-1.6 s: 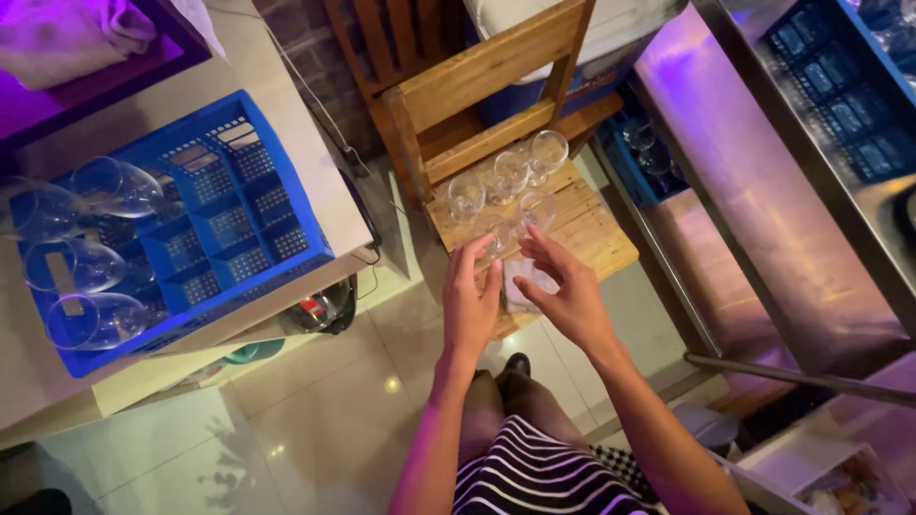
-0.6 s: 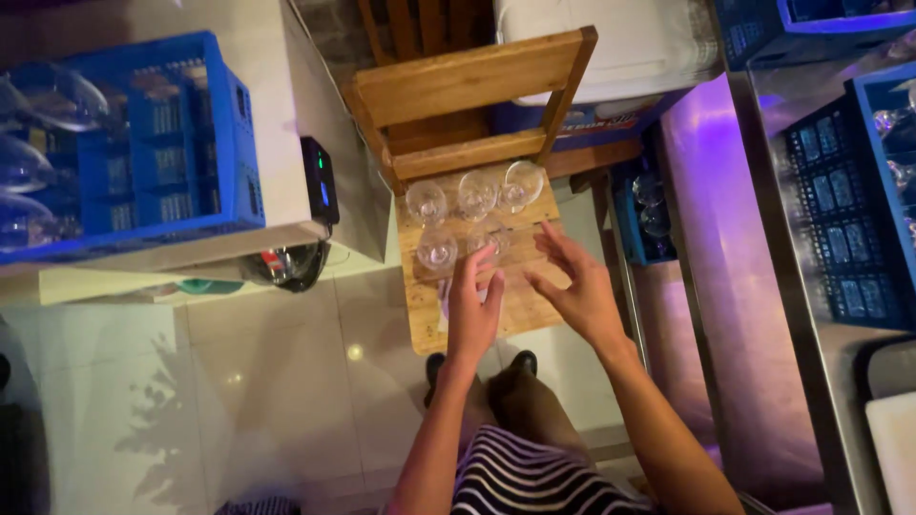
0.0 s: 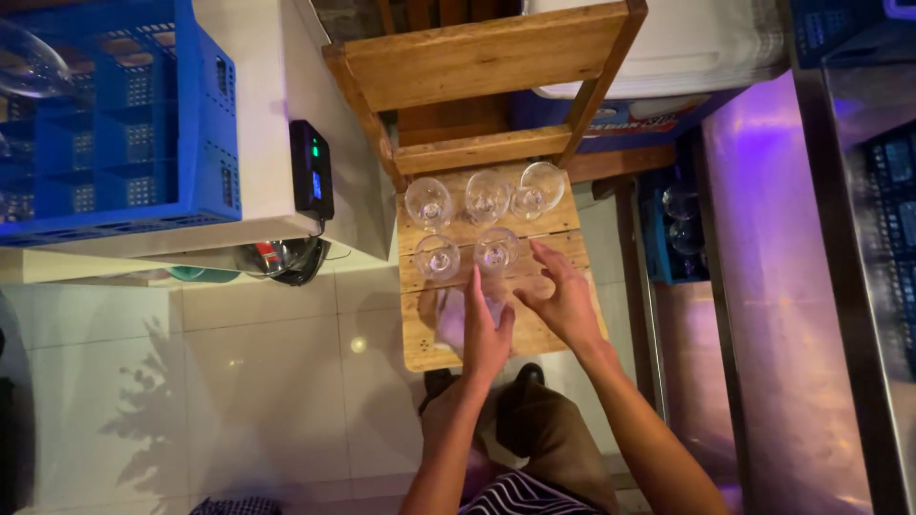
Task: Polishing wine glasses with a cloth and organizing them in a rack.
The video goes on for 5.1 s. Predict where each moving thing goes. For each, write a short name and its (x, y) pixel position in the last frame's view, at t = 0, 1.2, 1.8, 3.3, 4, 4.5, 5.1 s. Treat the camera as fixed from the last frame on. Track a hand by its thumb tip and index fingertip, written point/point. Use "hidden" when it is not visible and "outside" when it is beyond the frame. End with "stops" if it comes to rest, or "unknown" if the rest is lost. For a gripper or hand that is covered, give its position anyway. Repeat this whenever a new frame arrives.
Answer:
clear stemmed wine glass: (495, 252) (522, 277) (485, 329) (413, 328) (452, 349) (499, 311) (459, 346)
white polishing cloth: (455, 318) (455, 318) (455, 318) (484, 301) (464, 346) (521, 313) (484, 365)
left hand: (510, 307)/(474, 268) (522, 313)/(490, 272) (524, 357)/(458, 299) (441, 354)/(378, 304) (480, 375)/(429, 303) (491, 354)/(437, 323) (449, 358)/(447, 300)
right hand: (517, 292)/(531, 239) (510, 305)/(531, 249) (505, 366)/(525, 289) (485, 315)/(502, 284) (477, 427)/(466, 347) (513, 349)/(513, 333) (485, 398)/(474, 341)

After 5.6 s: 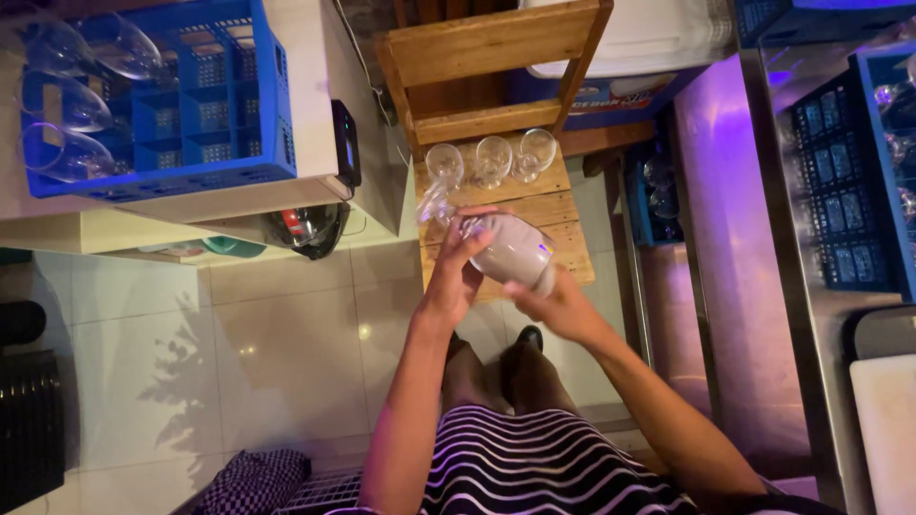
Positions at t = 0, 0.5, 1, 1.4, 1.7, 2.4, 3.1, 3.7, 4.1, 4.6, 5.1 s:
clear stemmed wine glass: (498, 245) (511, 248) (539, 243) (557, 246) (602, 237) (634, 285) (611, 284) (583, 308) (521, 289) (572, 225) (573, 212)
white polishing cloth: (512, 252) (527, 255) (558, 248) (571, 256) (628, 241) (701, 287) (709, 259) (608, 254) (602, 238) (617, 228) (566, 266)
left hand: (487, 234)/(491, 213) (503, 249)/(510, 198) (526, 231)/(524, 196) (554, 208)/(569, 223) (549, 201)/(553, 239) (608, 312)/(611, 249) (585, 286)/(598, 261) (540, 289)/(569, 269) (529, 286)/(523, 284) (534, 252)/(548, 246) (546, 242)/(568, 214)
right hand: (508, 289)/(502, 278) (523, 294)/(511, 276) (555, 269)/(545, 267) (547, 297)/(555, 261) (602, 265)/(610, 254) (677, 289)/(684, 281) (677, 298)/(725, 270) (675, 274)/(611, 245) (526, 256)/(535, 224) (560, 255)/(609, 240) (525, 288)/(579, 269)

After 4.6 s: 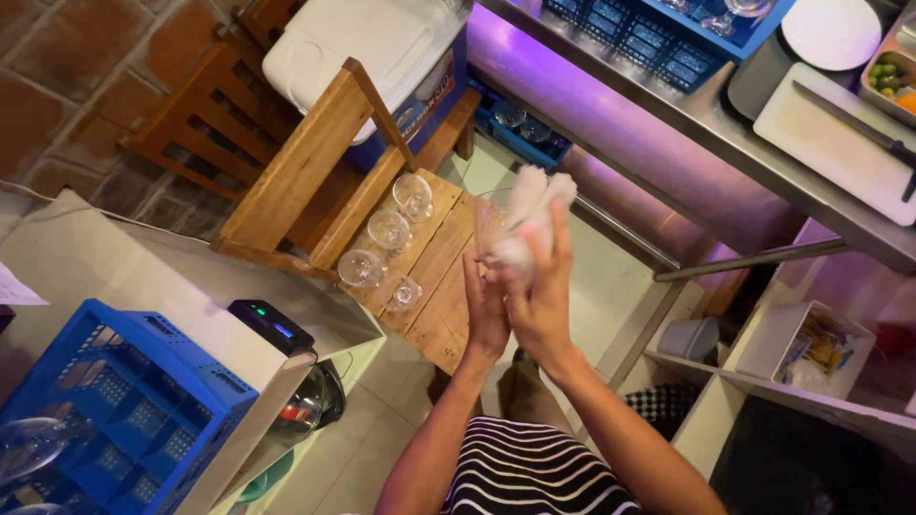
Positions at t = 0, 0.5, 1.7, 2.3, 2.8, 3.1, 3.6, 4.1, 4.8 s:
clear stemmed wine glass: (497, 229) (487, 223) (444, 248) (470, 257) (444, 266) (422, 281) (425, 285) (404, 292) (245, 410)
white polishing cloth: (525, 217) (520, 267) (524, 256) (547, 284) (542, 263) (497, 273) (487, 274) (478, 275) (478, 275)
left hand: (492, 274)/(496, 257) (492, 263)/(486, 223) (456, 255)/(460, 224) (477, 282)/(461, 223) (474, 283)/(427, 233) (461, 301)/(403, 256) (454, 312)/(393, 263) (407, 336)/(361, 278) (243, 474)/(187, 417)
right hand: (509, 264)/(530, 225) (511, 307)/(532, 257) (512, 285)/(511, 248) (567, 232)/(542, 254) (542, 240)/(534, 226) (478, 280)/(481, 249) (471, 275)/(454, 249) (412, 331)/(404, 264) (262, 455)/(217, 390)

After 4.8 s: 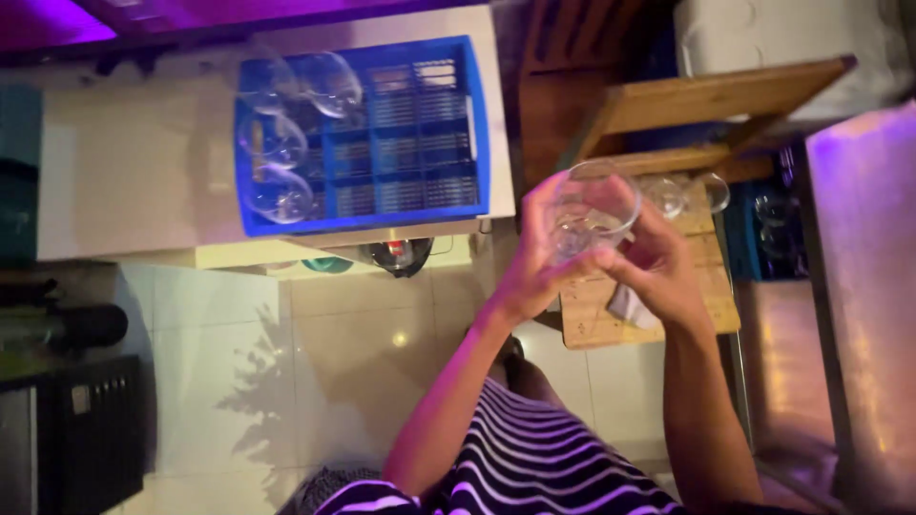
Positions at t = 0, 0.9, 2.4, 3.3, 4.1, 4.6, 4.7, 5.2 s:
clear stemmed wine glass: (590, 213) (326, 151) (318, 132) stops
clear stemmed wine glass: (598, 244) (598, 244) (598, 244) (598, 244) (598, 244) (589, 246) (591, 248) (617, 270)
left hand: (603, 260)/(565, 174) (322, 186)/(258, 116) (320, 133)/(268, 107) (477, 200)/(485, 183) (569, 263)/(577, 240) (582, 265)/(583, 224) (584, 265)/(586, 226) (626, 288)/(619, 241)
right hand: (597, 258)/(615, 181) (333, 188)/(317, 121) (336, 145)/(327, 84) (504, 203)/(526, 157) (616, 286)/(645, 254) (580, 260)/(615, 231) (583, 257)/(615, 233) (614, 280)/(650, 256)

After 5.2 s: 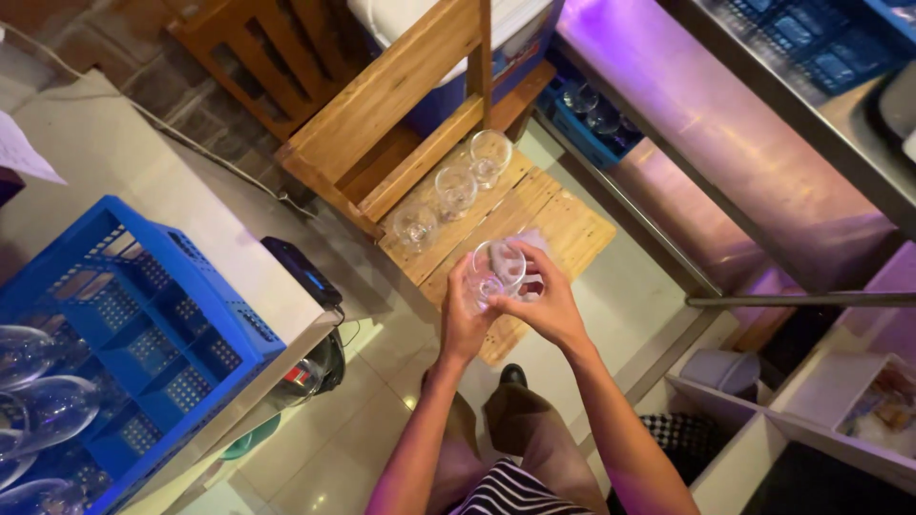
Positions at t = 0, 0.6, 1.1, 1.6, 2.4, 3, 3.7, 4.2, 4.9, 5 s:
clear stemmed wine glass: (494, 276) (487, 290) (479, 289) (493, 302) (551, 352) (565, 359) (541, 349) (574, 306) (524, 319) (538, 321)
white polishing cloth: (524, 257) (522, 259) (512, 260) (512, 298) (582, 310) (568, 310) (569, 337) (605, 316) (533, 338) (546, 332)
left hand: (508, 300)/(471, 252) (470, 282)/(469, 267) (464, 280)/(461, 266) (477, 301)/(464, 276) (529, 337)/(518, 332) (525, 344)/(517, 365) (492, 322)/(498, 306) (524, 311)/(455, 297) (506, 275)/(504, 270) (507, 277)/(507, 271)
right hand: (492, 300)/(509, 245) (507, 300)/(514, 262) (511, 285)/(517, 269) (509, 319)/(533, 293) (564, 326)/(581, 289) (548, 314)/(532, 305) (576, 405)/(555, 364) (584, 350)/(575, 331) (551, 372)/(524, 345) (557, 359)/(539, 331)

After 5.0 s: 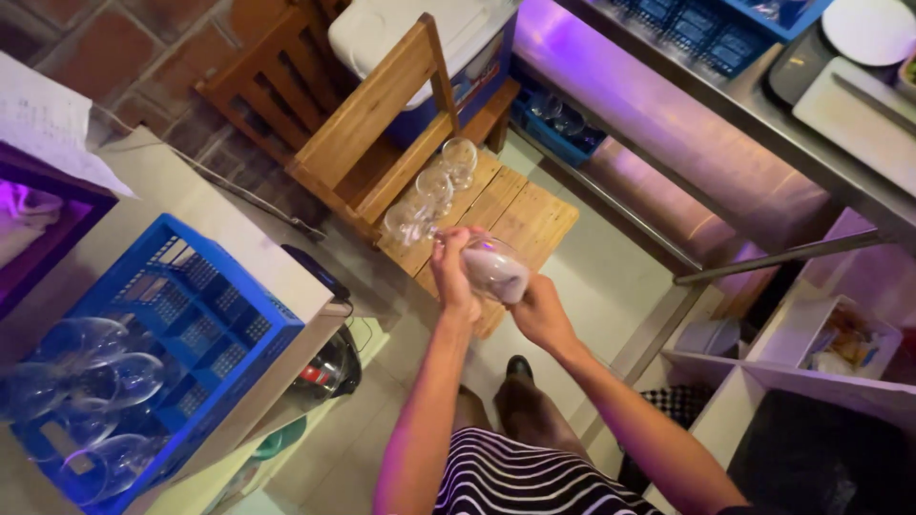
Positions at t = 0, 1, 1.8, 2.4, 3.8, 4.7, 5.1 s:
clear stemmed wine glass: (487, 265) (480, 279) (486, 282) (495, 279) (499, 215) (560, 177) (490, 92)
white polishing cloth: (499, 278) (489, 293) (492, 250) (509, 258) (536, 231) (584, 196) (519, 126)
left hand: (461, 234)/(462, 231) (473, 245)/(481, 251) (466, 241)/(482, 233) (466, 235)/(482, 247) (498, 262)/(491, 247) (562, 185)/(552, 160) (492, 98)/(495, 84)
right hand: (506, 293)/(490, 274) (516, 319)/(476, 286) (496, 255)/(504, 215) (506, 254)/(485, 271) (517, 251)/(502, 251) (540, 217)/(554, 190) (489, 154)/(502, 138)

